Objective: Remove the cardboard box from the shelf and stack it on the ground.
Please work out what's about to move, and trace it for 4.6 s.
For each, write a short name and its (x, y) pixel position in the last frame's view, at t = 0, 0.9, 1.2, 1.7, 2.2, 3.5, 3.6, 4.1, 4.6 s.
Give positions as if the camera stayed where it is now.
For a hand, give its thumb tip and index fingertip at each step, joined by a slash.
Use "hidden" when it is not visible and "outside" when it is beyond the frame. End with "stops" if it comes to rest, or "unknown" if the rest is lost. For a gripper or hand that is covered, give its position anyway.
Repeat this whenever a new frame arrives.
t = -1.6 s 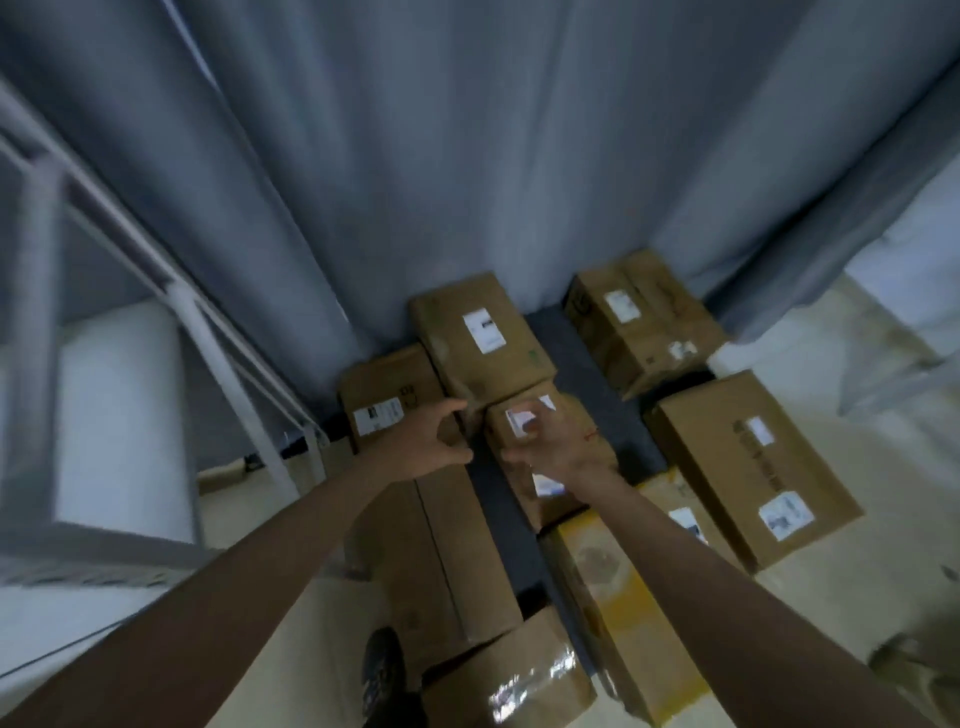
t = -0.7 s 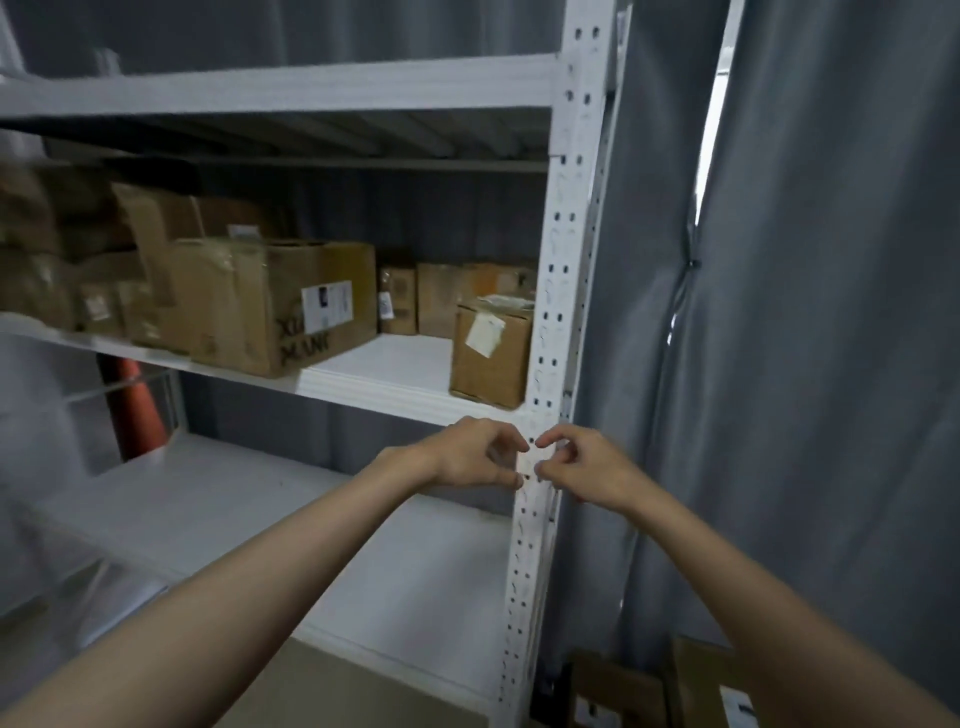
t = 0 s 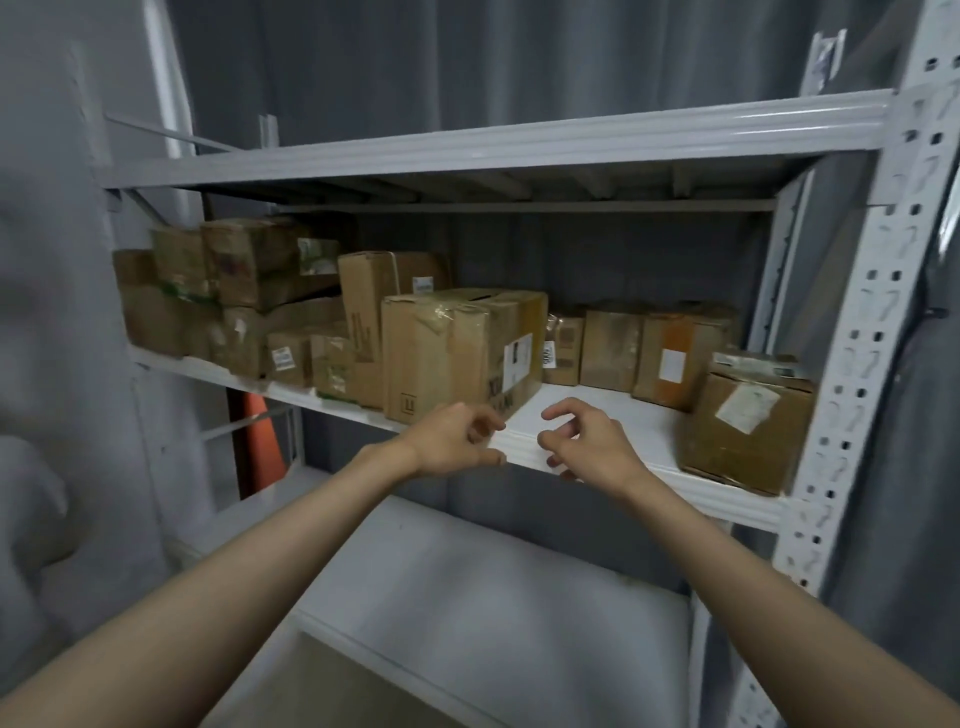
cardboard box with yellow tape and black lettering: (462, 353) (466, 360) (476, 364) (498, 353) (512, 359) (847, 654) outside hidden hidden
left hand: (506, 457)/(504, 426) (419, 386)/(386, 358) (447, 387)/(415, 366) (475, 355)/(442, 353) (433, 337)/(455, 347) (652, 621)/(696, 635) (803, 706)/(835, 713) unknown
right hand: (543, 434)/(544, 416) (467, 370)/(501, 345) (492, 368)/(525, 349) (533, 350)/(543, 326) (574, 354)/(599, 380) outside outside unknown

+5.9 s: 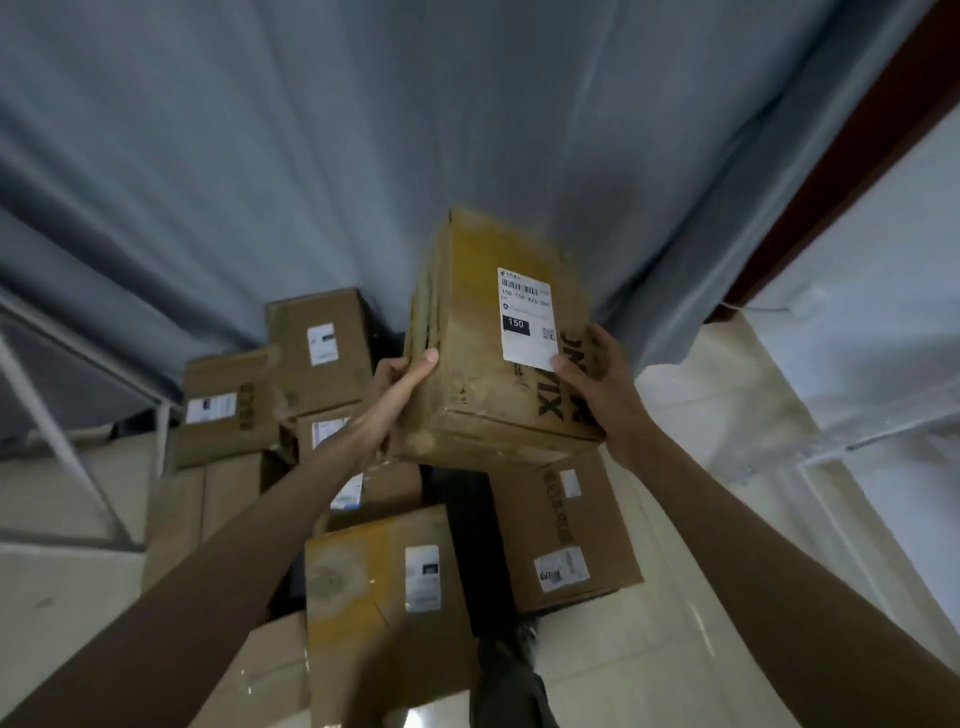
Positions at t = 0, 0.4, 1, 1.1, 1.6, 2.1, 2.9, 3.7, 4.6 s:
cardboard box with yellow tape and black lettering: (495, 345) (473, 402) (541, 443) (553, 441) (532, 418) stops
left hand: (437, 350)/(434, 369) (433, 417)/(420, 424) (530, 456)/(514, 446) (535, 453)/(519, 433) (517, 437)/(512, 416) (486, 477)/(479, 456) outside unknown
right hand: (550, 356)/(580, 323) (513, 402)/(522, 394) (562, 457)/(576, 452) (568, 459)/(584, 455) (531, 454)/(537, 452) (521, 459)/(519, 450) outside unknown

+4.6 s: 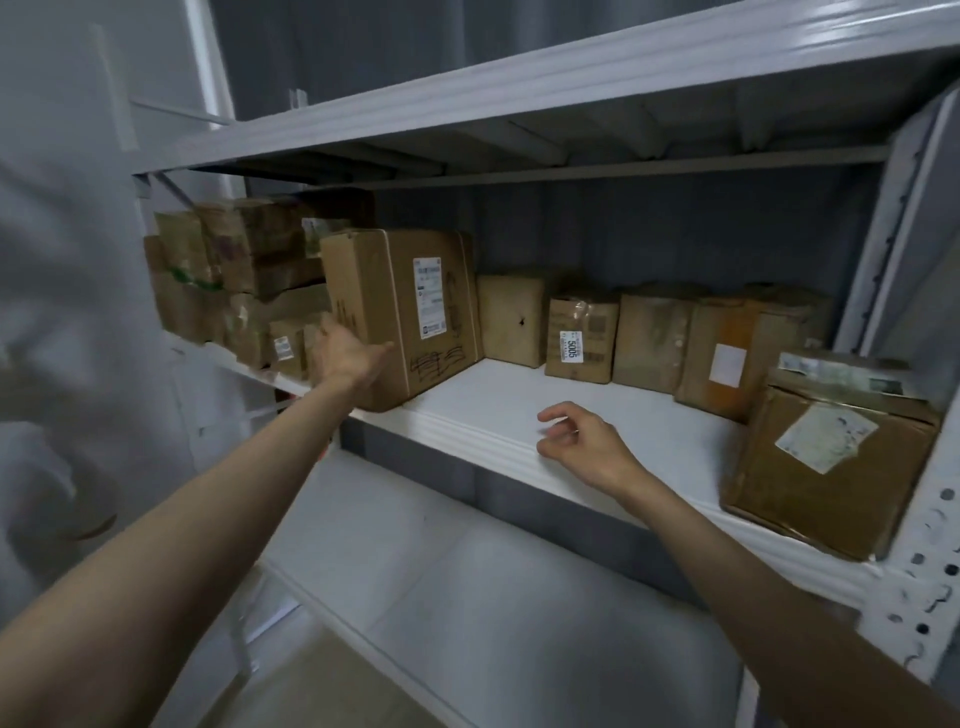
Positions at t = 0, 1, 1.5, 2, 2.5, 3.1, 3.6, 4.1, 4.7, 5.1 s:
flat cardboard box with white straps: (402, 312) (545, 368) (576, 635) outside hidden hidden hidden hidden hidden outside
left hand: (393, 343)/(339, 315) (543, 465)/(511, 401) (575, 678)/(552, 636) outside unknown
right hand: (541, 444)/(538, 422) (529, 403)/(523, 400) (653, 626)/(664, 578) outside unknown

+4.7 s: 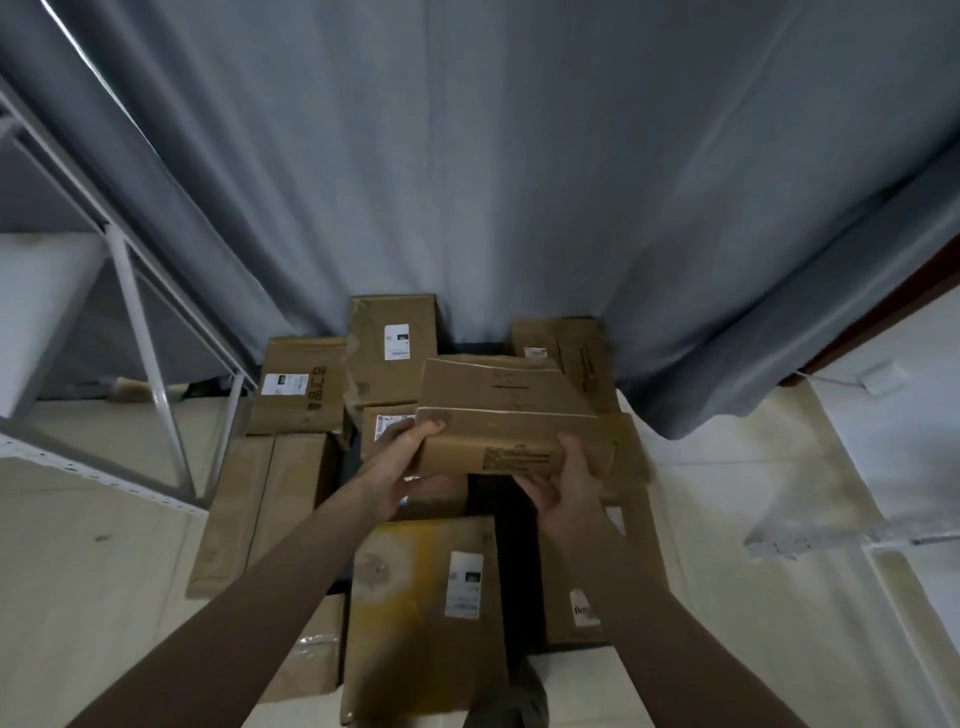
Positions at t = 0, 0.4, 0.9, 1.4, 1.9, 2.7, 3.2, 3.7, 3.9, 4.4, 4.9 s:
flat cardboard box with white straps: (510, 417) (519, 364) (494, 372) (485, 381) (478, 379) (459, 379) (459, 379) (459, 379) (459, 379) hidden hidden
left hand: (445, 423)/(432, 420) (473, 382)/(467, 387) (461, 391)/(454, 391) (454, 389)/(443, 392) (455, 392)/(445, 396) (448, 413)/(447, 408) (352, 399)/(355, 378) (19, 373)/(4, 313) outside unknown
right hand: (550, 433)/(561, 450) (542, 377)/(556, 388) (512, 388)/(518, 394) (502, 390)/(503, 400) (494, 384)/(493, 393) (466, 416)/(468, 408) (411, 388)/(411, 354) (117, 346)/(98, 293) outside unknown

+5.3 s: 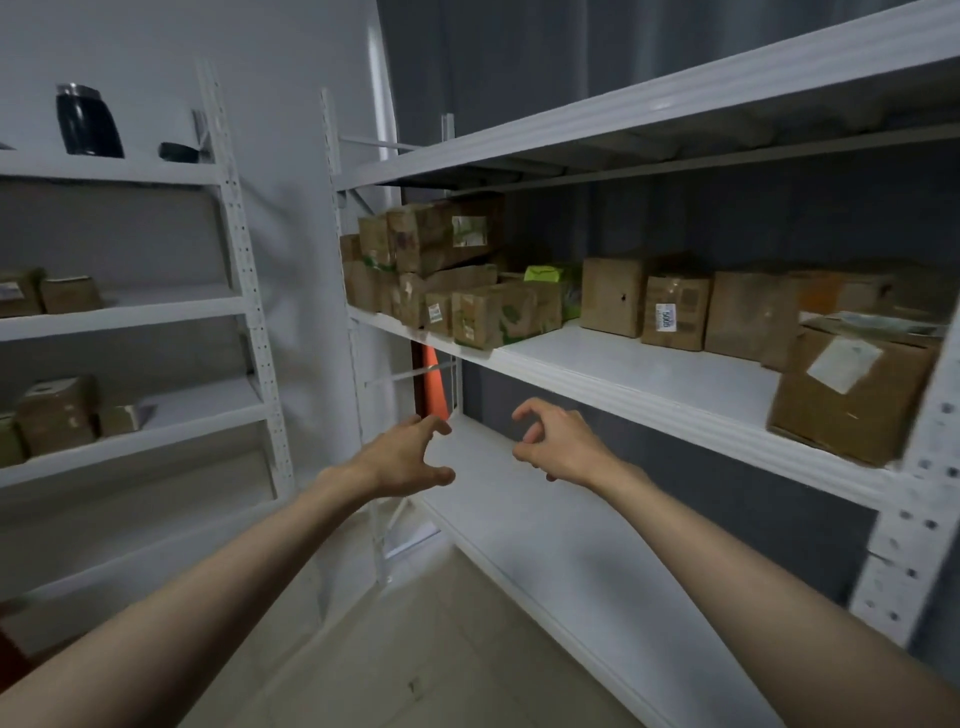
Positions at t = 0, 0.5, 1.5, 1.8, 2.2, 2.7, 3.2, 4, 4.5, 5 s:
long cardboard box with green print: (507, 312) (507, 312) (557, 322) (605, 350) (656, 418) outside hidden outside outside outside
left hand: (455, 471)/(449, 426) (453, 363)/(442, 331) (515, 310)/(529, 323) (550, 339)/(560, 343) (582, 440)/(595, 451) outside unknown
right hand: (515, 447)/(513, 416) (503, 366)/(510, 347) (506, 327)/(569, 309) (547, 347)/(612, 326) (592, 452)/(710, 480) outside unknown

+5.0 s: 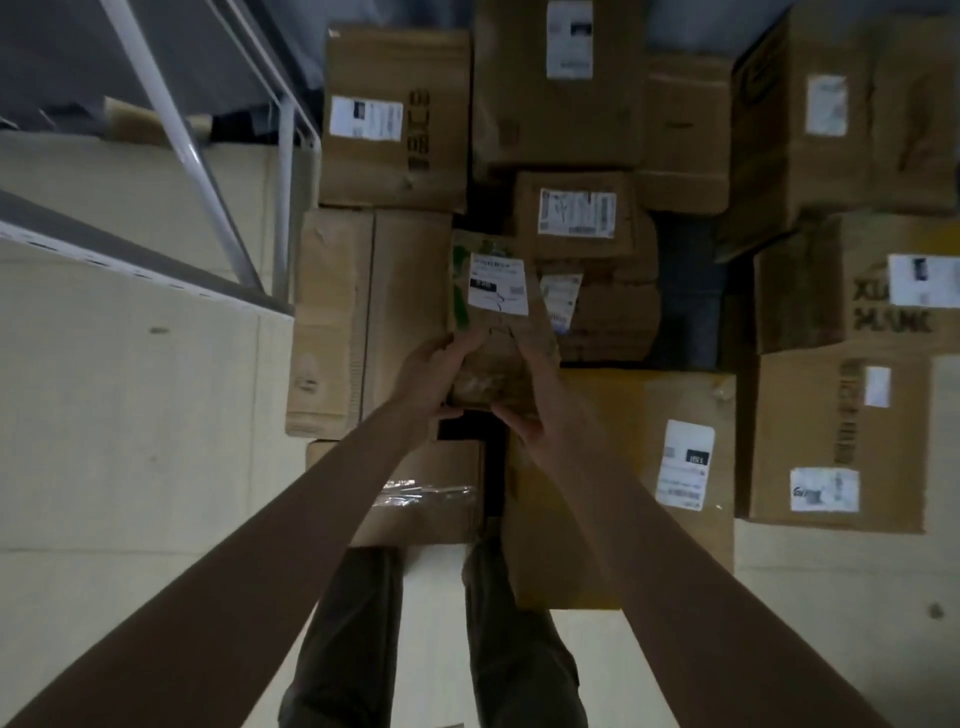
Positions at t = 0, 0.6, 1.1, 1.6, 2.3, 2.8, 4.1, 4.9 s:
long cardboard box with green print: (498, 315) (504, 322) (496, 299) (497, 284) (498, 288) (502, 309) (481, 312) (464, 316)
left hand: (491, 331)/(472, 335) (497, 345)/(473, 344) (546, 345)/(478, 314) (553, 327)/(494, 276) (552, 344)/(502, 292) (532, 326)/(490, 302) (469, 371)/(446, 318) (433, 430)/(421, 372)
right hand: (519, 348)/(520, 361) (526, 357)/(530, 376) (554, 353)/(520, 368) (526, 343)/(487, 345) (518, 357)/(478, 354) (525, 346)/(495, 347) (492, 329)/(486, 332) (485, 383)/(481, 374)

